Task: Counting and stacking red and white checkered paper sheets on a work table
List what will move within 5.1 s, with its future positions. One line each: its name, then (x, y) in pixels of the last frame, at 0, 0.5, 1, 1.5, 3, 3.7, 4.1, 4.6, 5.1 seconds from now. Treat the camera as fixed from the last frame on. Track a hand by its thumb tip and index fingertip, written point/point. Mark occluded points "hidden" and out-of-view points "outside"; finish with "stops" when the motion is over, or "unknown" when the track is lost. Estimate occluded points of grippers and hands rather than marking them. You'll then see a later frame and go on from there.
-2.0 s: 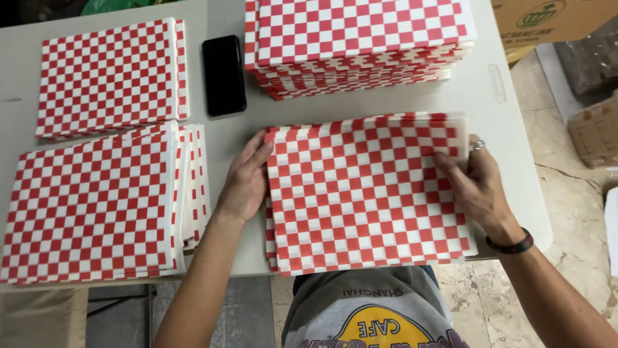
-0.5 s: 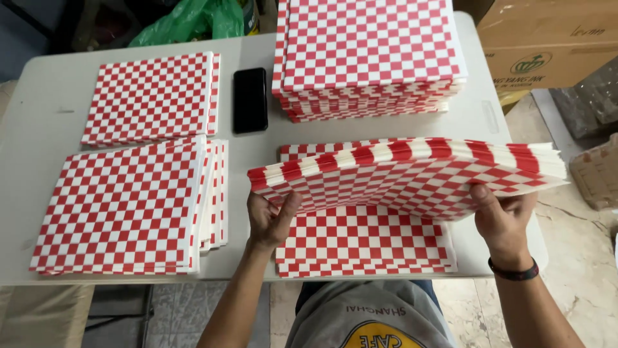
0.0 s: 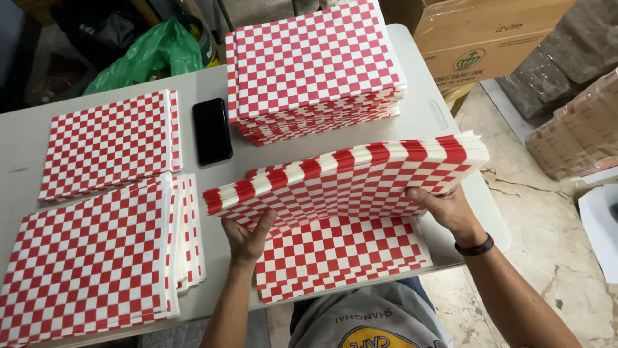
sheaf of red and white checkered paper: (346, 186) (336, 170) (332, 215) (341, 226) (348, 232) (348, 238) (352, 245) (357, 252) (360, 252)
left hand: (271, 214)/(260, 190) (271, 202)/(265, 187) (285, 217)/(285, 211) (289, 236)/(306, 213) (292, 236)/(290, 193) (286, 220)/(290, 192) (289, 218)/(291, 195) (301, 225)/(305, 183) (290, 223)/(289, 190)
right hand: (408, 191)/(406, 165) (412, 179)/(413, 174) (402, 213)/(390, 197) (398, 199)/(369, 167) (376, 194)/(384, 176) (384, 177)/(394, 179) (382, 181)/(389, 180) (382, 192)/(386, 168) (387, 190)/(389, 173)

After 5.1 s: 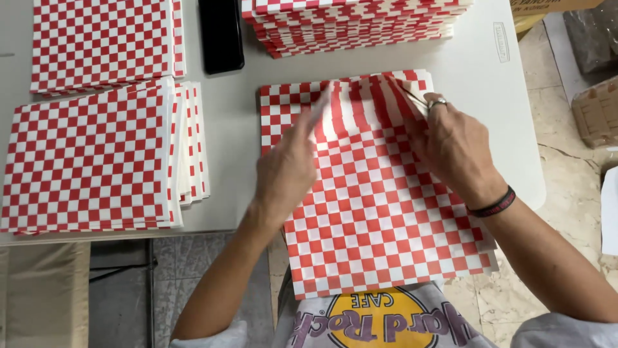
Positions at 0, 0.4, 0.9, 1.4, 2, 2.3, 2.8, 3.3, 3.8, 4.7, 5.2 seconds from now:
sheaf of red and white checkered paper: (379, 190) (381, 188) (374, 171) (374, 156) (370, 146) (370, 146) (368, 147) (369, 151) (371, 160) (375, 162) (372, 195)
left hand: (306, 149)/(309, 112) (311, 154)/(313, 106) (301, 112)/(294, 98) (302, 148)/(276, 79) (302, 118)/(288, 83) (299, 116)/(287, 83) (296, 106)/(295, 97) (305, 118)/(307, 103) (308, 128)/(311, 103) (308, 151)/(310, 107) (334, 170)/(347, 136)
right hand: (422, 127)/(428, 107) (424, 124)/(436, 115) (423, 89)/(428, 92) (413, 111)/(424, 85) (424, 114)/(426, 85) (422, 110)/(428, 89) (424, 84)/(434, 92) (416, 89)/(424, 89) (424, 104)/(428, 93) (415, 118)/(418, 84) (396, 147)/(383, 109)

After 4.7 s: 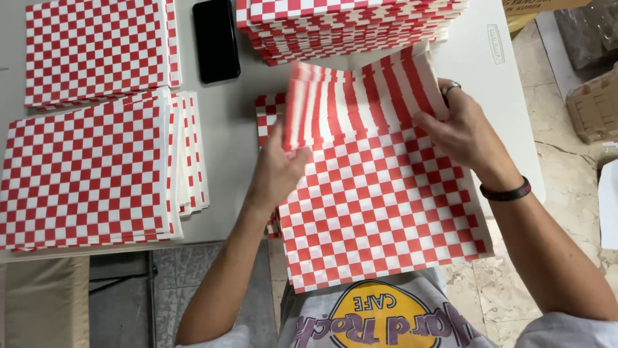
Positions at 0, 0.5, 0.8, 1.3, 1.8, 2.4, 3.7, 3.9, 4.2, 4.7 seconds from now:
sheaf of red and white checkered paper: (375, 170) (373, 203) (386, 176) (388, 111) (383, 101) (379, 85) (355, 160) (361, 160) (360, 158) (360, 152)
left hand: (308, 161)/(309, 118) (334, 179)/(346, 144) (300, 158)/(297, 107) (274, 149)/(245, 113) (280, 133)/(275, 118) (276, 107)/(267, 88) (302, 139)/(269, 106) (352, 105)/(346, 83) (361, 97)/(353, 88) (313, 98)/(319, 84)
right hand: (414, 126)/(416, 92) (395, 154)/(382, 117) (462, 133)/(436, 87) (501, 129)/(548, 112) (461, 122)/(463, 95) (472, 101)/(486, 53) (428, 184)/(439, 169) (359, 241)/(360, 235) (365, 235)/(366, 226) (385, 262)/(374, 250)

